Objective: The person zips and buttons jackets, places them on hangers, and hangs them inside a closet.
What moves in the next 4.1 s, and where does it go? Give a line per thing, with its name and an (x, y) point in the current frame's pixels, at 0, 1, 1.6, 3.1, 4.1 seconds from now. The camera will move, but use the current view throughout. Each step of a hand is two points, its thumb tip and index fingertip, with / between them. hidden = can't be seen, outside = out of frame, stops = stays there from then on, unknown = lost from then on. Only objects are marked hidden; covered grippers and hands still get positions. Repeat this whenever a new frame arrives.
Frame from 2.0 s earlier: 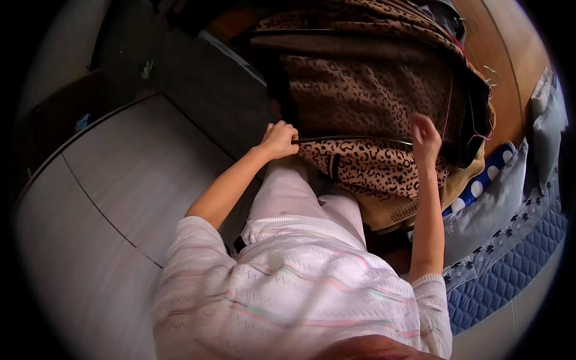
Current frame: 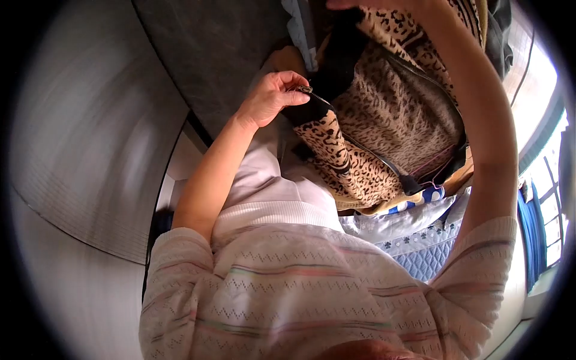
leopard-print jacket: (392, 108) (386, 119) (386, 118) (404, 129) (401, 140)
left hand: (306, 97)/(307, 86) (312, 94)/(312, 85) (301, 80)/(303, 78) (309, 101)/(309, 77) (319, 79)/(305, 98)
right hand: (334, 14)/(327, 5) (325, 78)/(323, 69) (313, 68)/(316, 64) (301, 91)/(317, 83) (330, 95)/(322, 95)

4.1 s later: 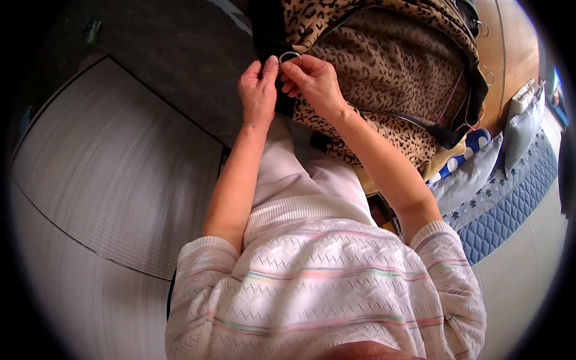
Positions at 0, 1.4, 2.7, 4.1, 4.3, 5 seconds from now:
leopard-print jacket: (378, 72) (379, 77) (377, 74) (364, 70) (367, 69) (366, 74)
pink clothes hanger: (455, 110) (455, 110) (455, 110) (455, 110) (455, 110) (466, 115)
left hand: (271, 57)/(270, 78) (261, 58)/(265, 77) (271, 81)/(273, 78) (247, 63)/(258, 75) (249, 61)/(259, 76) (221, 61)/(227, 60)
right hand: (286, 64)/(283, 69) (275, 80)/(283, 74) (284, 63)/(285, 73) (260, 68)/(269, 70) (265, 72)/(273, 68) (445, 101)/(448, 102)

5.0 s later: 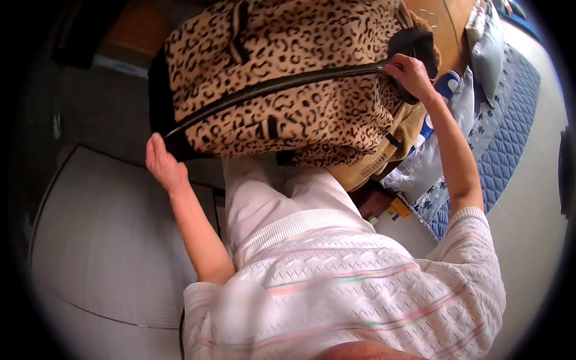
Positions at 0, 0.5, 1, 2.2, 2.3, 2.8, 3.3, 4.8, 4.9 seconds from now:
leopard-print jacket: (284, 83) (313, 77) (310, 69) (437, 159) (425, 184) (283, 351) (246, 353) outside outside
pink clothes hanger: (416, 69) (427, 69) (415, 69) (492, 203) (483, 252) outside hidden hidden hidden
left hand: (154, 134)/(160, 129) (162, 120)/(161, 118) (162, 118)/(156, 114) (482, 176)/(477, 182) (473, 229)/(468, 235) outside unknown
right hand: (386, 66)/(391, 65) (407, 63)/(407, 61) (433, 78)/(429, 82) (440, 108)/(426, 104) (422, 117)/(401, 112) (270, 320)/(233, 315) (285, 319)/(246, 297) (303, 252)/(291, 241) (311, 256)/(299, 244)

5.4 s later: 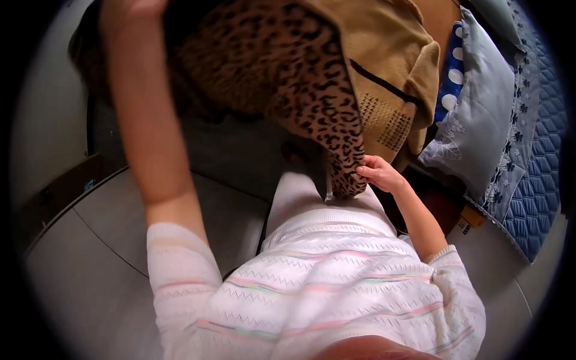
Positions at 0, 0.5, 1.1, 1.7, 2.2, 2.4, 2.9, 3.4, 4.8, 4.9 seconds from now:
leopard-print jacket: (243, 63) (281, 60) (301, 59) (303, 61) (296, 65) (294, 67) (292, 67) (284, 64) (279, 63) (278, 63)

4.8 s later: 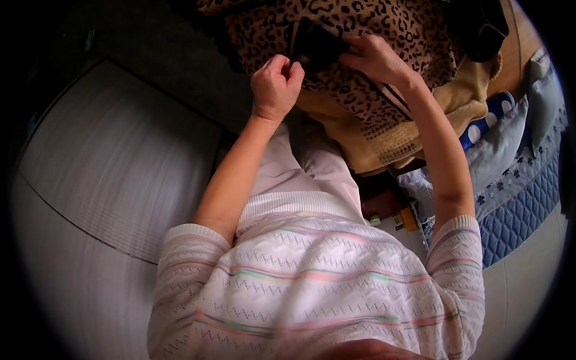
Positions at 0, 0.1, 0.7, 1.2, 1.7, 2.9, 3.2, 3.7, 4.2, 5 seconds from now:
leopard-print jacket: (337, 36) (336, 36) (335, 41) (338, 38) (345, 39) outside (413, 41) (287, 269) (231, 270) (226, 294)
left hand: (297, 63)/(290, 68) (299, 64)/(291, 69) (300, 69)/(293, 72) (303, 72)/(302, 69) (319, 78)/(323, 73) (320, 52)/(317, 42) (313, 67)/(310, 50) (261, 148)/(250, 135) (225, 176)/(219, 164) (240, 217)/(234, 214)
right hand: (344, 57)/(341, 42) (337, 62)/(335, 49) (331, 58)/(333, 44) (345, 49)/(350, 35) (353, 73)/(350, 65) (535, 105)/(528, 99) unknown

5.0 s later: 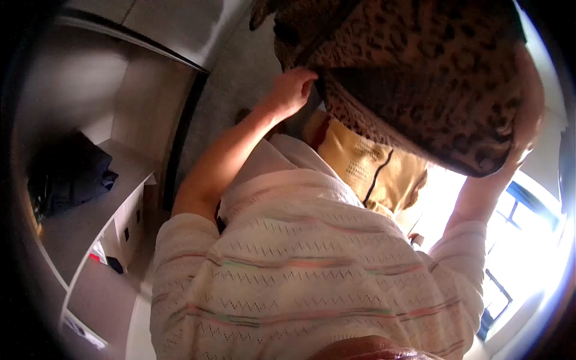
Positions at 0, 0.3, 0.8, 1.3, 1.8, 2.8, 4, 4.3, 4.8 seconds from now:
leopard-print jacket: (405, 72) (322, 66) (185, 125) (105, 128) (97, 83) (98, 35) (111, 25) (114, 24) (107, 26)
pink clothes hanger: hidden outside (180, 86) (76, 140) (41, 89) hidden hidden hidden hidden
left hand: (309, 83)/(314, 76) (287, 90)/(291, 79) (190, 110)/(204, 112) (97, 133)/(104, 131) (60, 84)/(62, 88) unknown
right hand: (515, 69)/(516, 56) (399, 102)/(410, 111) (243, 143)/(261, 143) (147, 98)/(156, 103) (183, 75)/(185, 78) (242, 106)/(241, 108) (249, 110)/(251, 110) (257, 112)/(259, 112) (267, 121)/(268, 120)

